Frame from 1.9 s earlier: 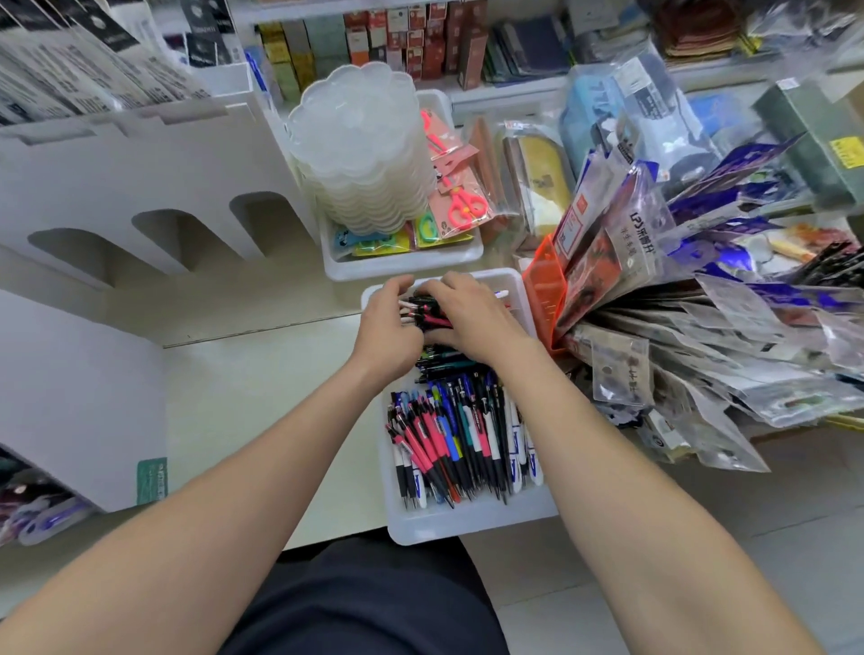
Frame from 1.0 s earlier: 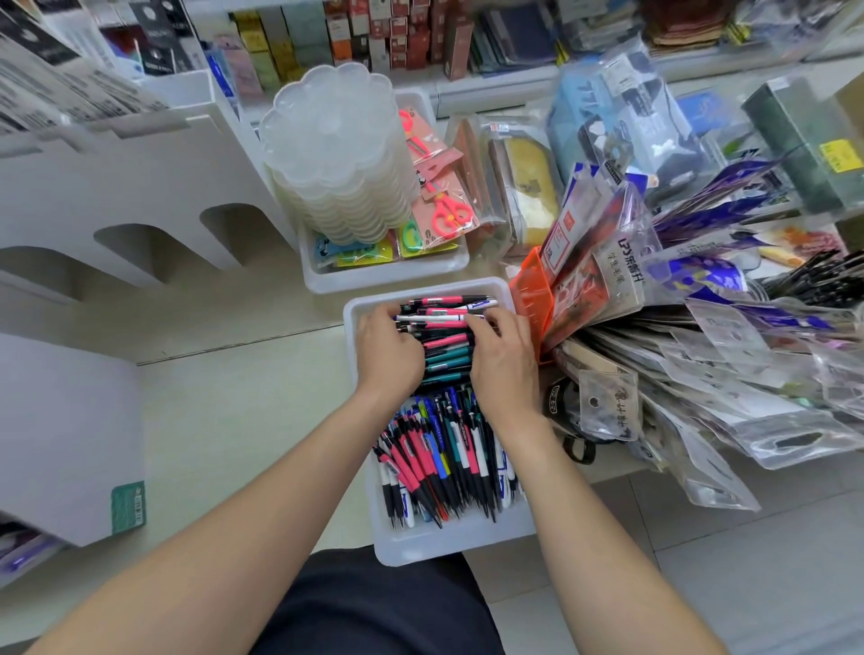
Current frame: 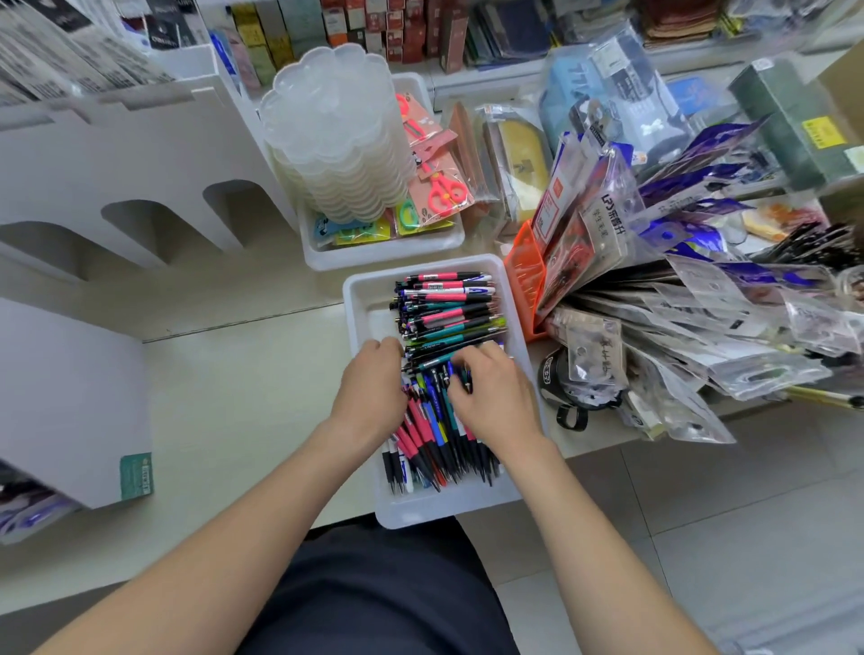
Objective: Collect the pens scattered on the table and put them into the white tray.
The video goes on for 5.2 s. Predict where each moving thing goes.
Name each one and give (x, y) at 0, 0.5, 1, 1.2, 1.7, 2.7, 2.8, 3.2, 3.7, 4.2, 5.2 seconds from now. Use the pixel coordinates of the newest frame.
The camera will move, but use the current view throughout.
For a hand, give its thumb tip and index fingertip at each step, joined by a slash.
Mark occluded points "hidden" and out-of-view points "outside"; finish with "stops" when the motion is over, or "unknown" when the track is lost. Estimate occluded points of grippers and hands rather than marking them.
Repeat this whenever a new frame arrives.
white plastic pen tray: (439, 392) (439, 392) (439, 392) (439, 392) (446, 392) (367, 404) (336, 410) (217, 435) (194, 446) (209, 440) (209, 440)
left hand: (380, 386)/(396, 359) (446, 467)/(423, 383) (446, 480)/(439, 370) (449, 475)/(441, 372) (447, 421)/(434, 375) (335, 422)/(326, 394) (305, 425)/(292, 403) (197, 472)/(188, 434) (141, 526)/(170, 500) (162, 519)/(181, 484) (163, 502)/(180, 490)
right hand: (459, 374)/(457, 361) (464, 416)/(472, 386) (465, 428)/(496, 382) (490, 407)/(503, 376) (485, 382)/(486, 367) (454, 421)/(439, 386) (423, 423)/(407, 386) (308, 469)/(294, 421) (293, 494)/(288, 476) (239, 459)/(273, 437) (229, 458)/(261, 426)

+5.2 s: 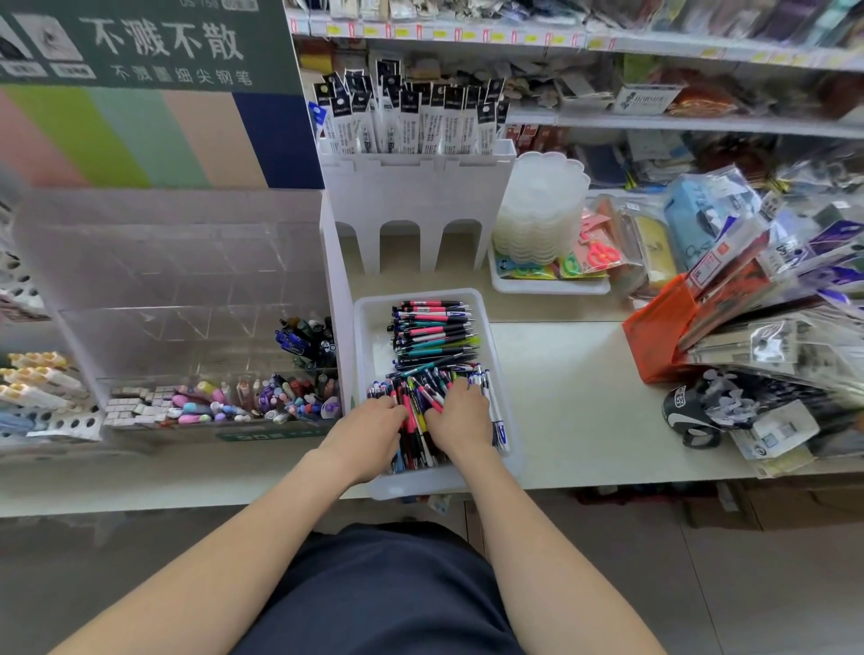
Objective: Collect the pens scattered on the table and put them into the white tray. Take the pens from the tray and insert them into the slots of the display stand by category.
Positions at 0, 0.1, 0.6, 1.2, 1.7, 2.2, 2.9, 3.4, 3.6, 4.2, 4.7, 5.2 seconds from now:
bunch of pink, white and blue pens: (452, 401) (454, 400) (471, 362) (379, 324) (208, 285) (141, 273) (44, 240) outside outside (19, 259) outside (26, 267)
pink and black pen: hidden hidden hidden hidden hidden (164, 274) (67, 202) (34, 190) (46, 192) outside stops
teal and black pen: hidden hidden hidden hidden hidden hidden hidden hidden hidden (83, 265) (109, 213) (133, 221)
white and black pen: hidden hidden hidden hidden hidden hidden hidden hidden hidden hidden (15, 267) (46, 256)
left hand: (390, 429)/(398, 426) (392, 428)/(399, 425) (407, 383)/(419, 383) (349, 341)/(377, 369) (224, 331)/(236, 311) (167, 330)/(149, 330) (90, 271)/(59, 225) outside (9, 257)/outside (58, 287)/(50, 265) (29, 302)/(38, 298) (61, 292)/(63, 274)
right hand: (433, 411)/(455, 393) (434, 413)/(451, 398) (446, 361)/(455, 353) (345, 311)/(349, 328) (152, 285)/(175, 297) (185, 233)/(180, 212) (125, 170)/(123, 156) (37, 189)/(45, 183) (56, 190)/(63, 186) (70, 211)/(61, 249) (108, 207)/(101, 192) (71, 245)/(68, 252)

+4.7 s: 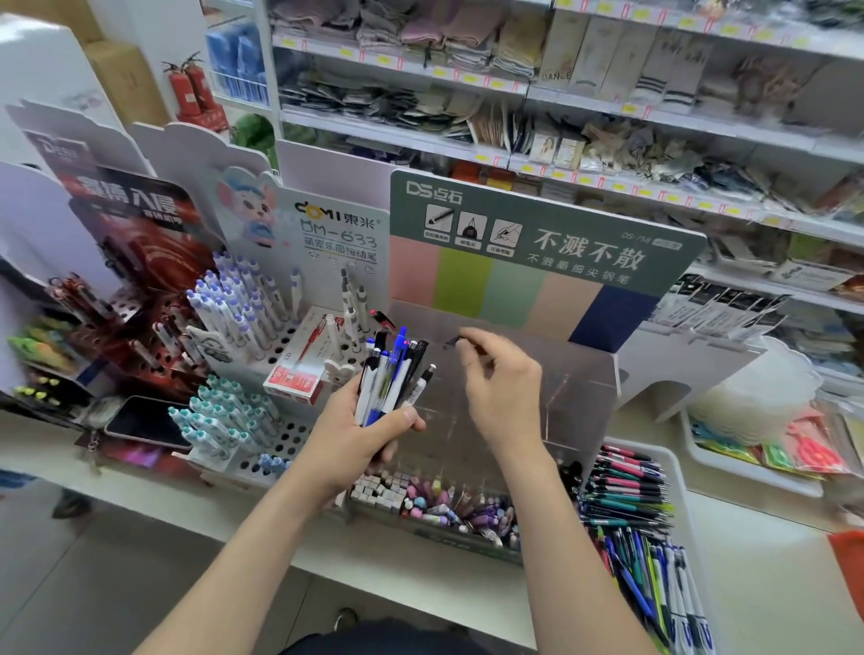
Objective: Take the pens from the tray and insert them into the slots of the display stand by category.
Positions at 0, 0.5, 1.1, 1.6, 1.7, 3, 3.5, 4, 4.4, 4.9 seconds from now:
bunch of pink, white and blue pens: (389, 378) (413, 380) (437, 384) (421, 393) (409, 399) (384, 429) (394, 431) (400, 422) (406, 420) (376, 394)
white and black pen: (421, 385) (450, 385) (507, 352) stops
slim black pen: hidden (435, 373) (459, 379) (476, 389) (487, 368) (407, 393) hidden hidden hidden hidden
clear pen with blue top: hidden hidden hidden hidden (426, 383) (405, 411) (448, 400) hidden hidden hidden
pink and black pen: hidden hidden hidden hidden hidden hidden hidden (417, 408) (444, 406) (416, 335)
yellow and black pen: hidden hidden hidden hidden hidden hidden hidden hidden (412, 416) (383, 384)
left hand: (410, 409)/(406, 403) (435, 408)/(431, 390) (468, 413)/(453, 402) (445, 414)/(438, 392) (429, 417)/(416, 390) (401, 448)/(402, 424) (412, 449)/(410, 431) (416, 434)/(414, 429) (422, 431)/(421, 435) (389, 392)/(397, 392)
right hand: (471, 342)/(466, 329) (451, 372)/(445, 375) (513, 360)/(519, 340) (522, 354)/(511, 349) (542, 353)/(533, 347) (431, 390)/(424, 376) (486, 366)/(475, 367) (467, 400)/(460, 387) (476, 381)/(458, 381) (426, 320)/(422, 309)

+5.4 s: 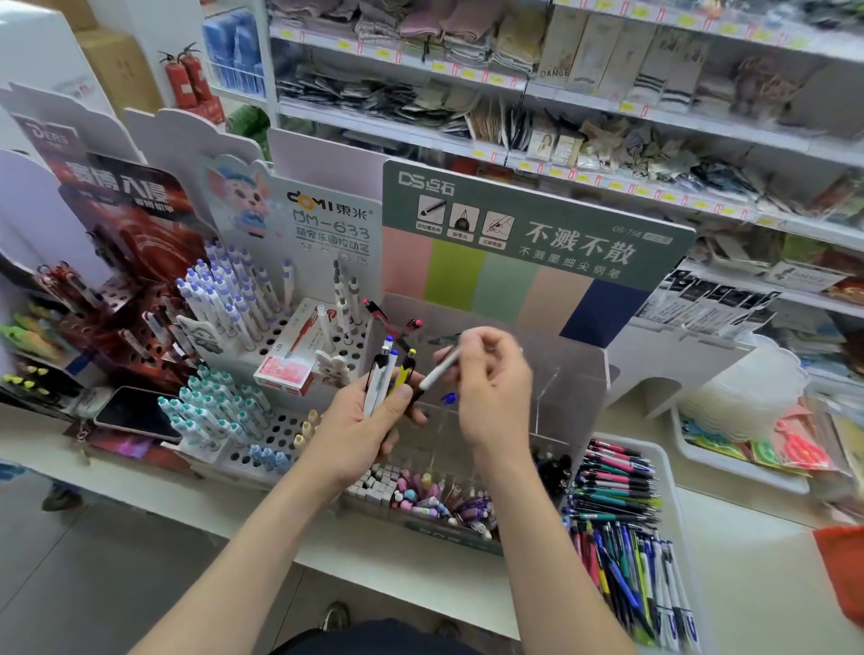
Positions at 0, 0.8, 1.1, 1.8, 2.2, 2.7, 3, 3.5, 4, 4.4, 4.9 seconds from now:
bunch of pink, white and blue pens: (385, 380) (439, 377) (454, 379) (444, 398) hidden hidden hidden hidden hidden hidden hidden
white and black pen: (440, 367) (509, 346) hidden hidden hidden hidden hidden hidden hidden hidden hidden
yellow and black pen: (404, 371) (474, 379) (572, 343) (520, 355) stops
white pen with black grip: hidden hidden hidden (453, 387) (518, 320) (506, 328) stops
white pen with blue tip: hidden hidden (461, 381) (455, 393) (452, 399) (456, 398) (510, 380) (495, 395) (482, 409) (473, 419) (473, 419)
white pen with blue tip: hidden hidden hidden hidden (435, 391) (436, 388) (423, 384) (459, 414) (476, 407) (483, 419) (483, 419)
left hand: (405, 382)/(417, 379) (461, 389)/(466, 384) (475, 392)/(466, 388) (460, 418)/(459, 429) (438, 406)/(467, 404) (439, 405)/(451, 406) (412, 397)/(439, 399) (445, 418)/(474, 412) (439, 432)/(458, 405) (491, 480)/(510, 491) (584, 574)/(587, 578)
right hand: (471, 336)/(463, 339) (493, 357)/(479, 362) (605, 340)/(610, 326) (459, 371)/(455, 374) (548, 325)/(553, 312) (471, 373)/(464, 364) (543, 364)/(556, 362) (485, 394)/(479, 389) (497, 409)/(499, 397) (585, 496)/(560, 476) (617, 580)/(676, 575)

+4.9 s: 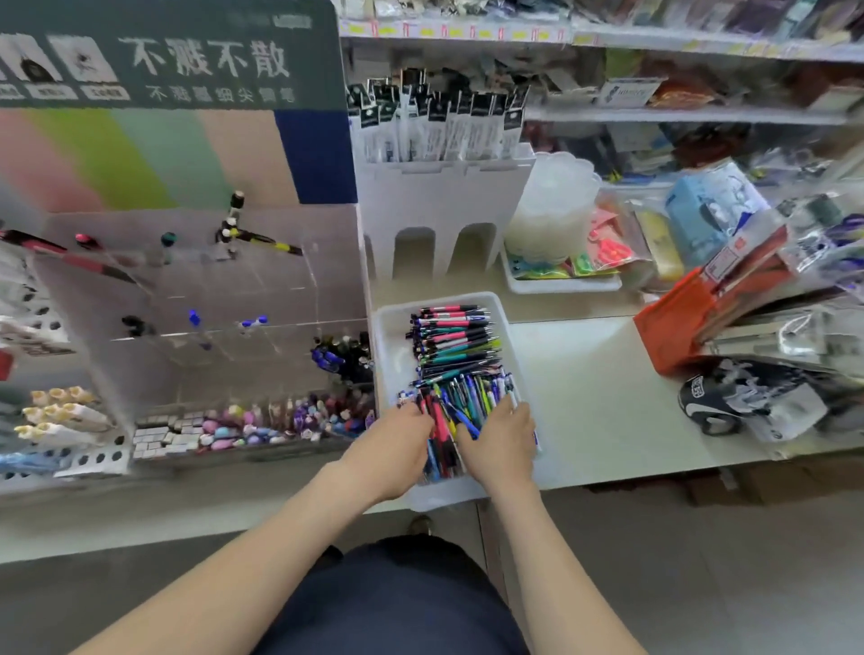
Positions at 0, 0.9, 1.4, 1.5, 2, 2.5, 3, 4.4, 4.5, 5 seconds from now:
bunch of yellow, blue and teal pens: hidden hidden hidden hidden (491, 400) (500, 385) (512, 331) (188, 308) (166, 305) (100, 291)
teal and black pen: hidden hidden hidden hidden hidden hidden hidden (130, 314) (94, 302) (72, 246)
left hand: (418, 434)/(425, 435) (420, 455)/(431, 441) (419, 447)/(434, 437) (421, 448)/(433, 438) (421, 452)/(431, 447) (429, 446)/(436, 440) (449, 359)/(479, 381) (219, 339)/(216, 323) (195, 335)/(192, 318) (134, 317)/(126, 295)
right hand: (462, 425)/(514, 400) (444, 416)/(518, 389) (461, 418)/(504, 397) (462, 418)/(496, 396) (474, 423)/(485, 402) (489, 402)/(501, 395) (479, 320)/(484, 332) (195, 291)/(227, 270) (189, 288)/(206, 268) (215, 193)/(210, 190)

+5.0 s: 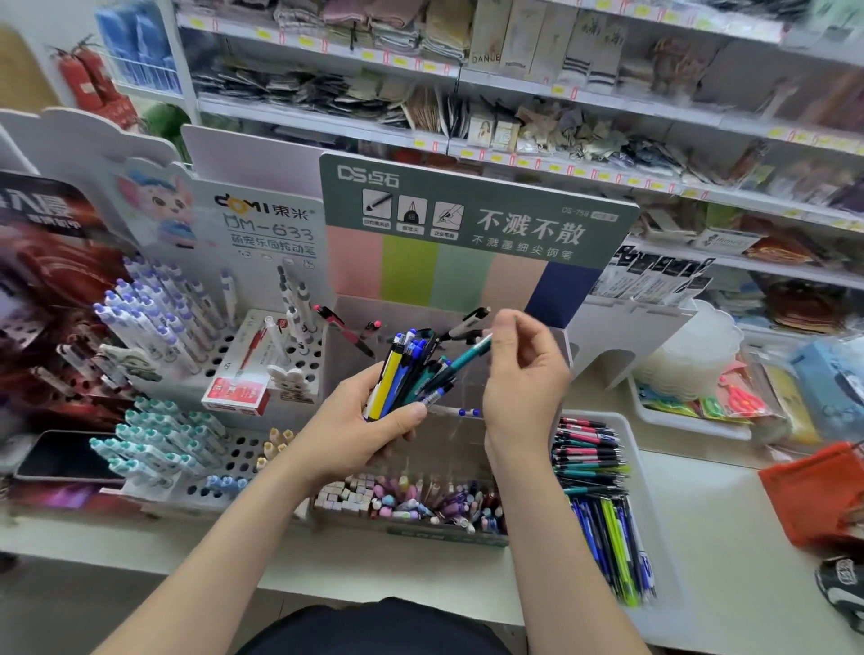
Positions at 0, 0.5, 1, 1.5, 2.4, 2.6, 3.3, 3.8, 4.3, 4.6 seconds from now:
bunch of yellow, blue and teal pens: (406, 375) (366, 361) (382, 370) (369, 378) (391, 402) (399, 405) (336, 382) (315, 381) (368, 373) (437, 362)
teal and black pen: (463, 359) (410, 328) (401, 336) stops
teal and black pen: (424, 380) (383, 367) (473, 314) (420, 325) stops
black pen with silver trim: hidden hidden hidden hidden (412, 387) (418, 395) (431, 360) hidden hidden hidden
blue grip pen: hidden (400, 371) (412, 384) (403, 391) (429, 419) (434, 428) (370, 389) (350, 393) (539, 338) (538, 351)
left hand: (424, 401)/(424, 383) (386, 381)/(383, 373) (404, 395)/(399, 378) (393, 402)/(379, 349) (411, 429)/(406, 386) (418, 432)/(418, 387) (357, 398)/(354, 376) (335, 397)/(335, 370) (385, 390)/(391, 363) (446, 384)/(455, 355)
right hand: (506, 319)/(501, 315) (423, 310)/(426, 315) (506, 300)/(505, 287) (438, 319)/(431, 317) (464, 401)/(460, 388) (444, 379)/(436, 369) (483, 349)/(491, 341) (365, 378)/(363, 370) (572, 347)/(578, 331) (549, 353)/(554, 335)

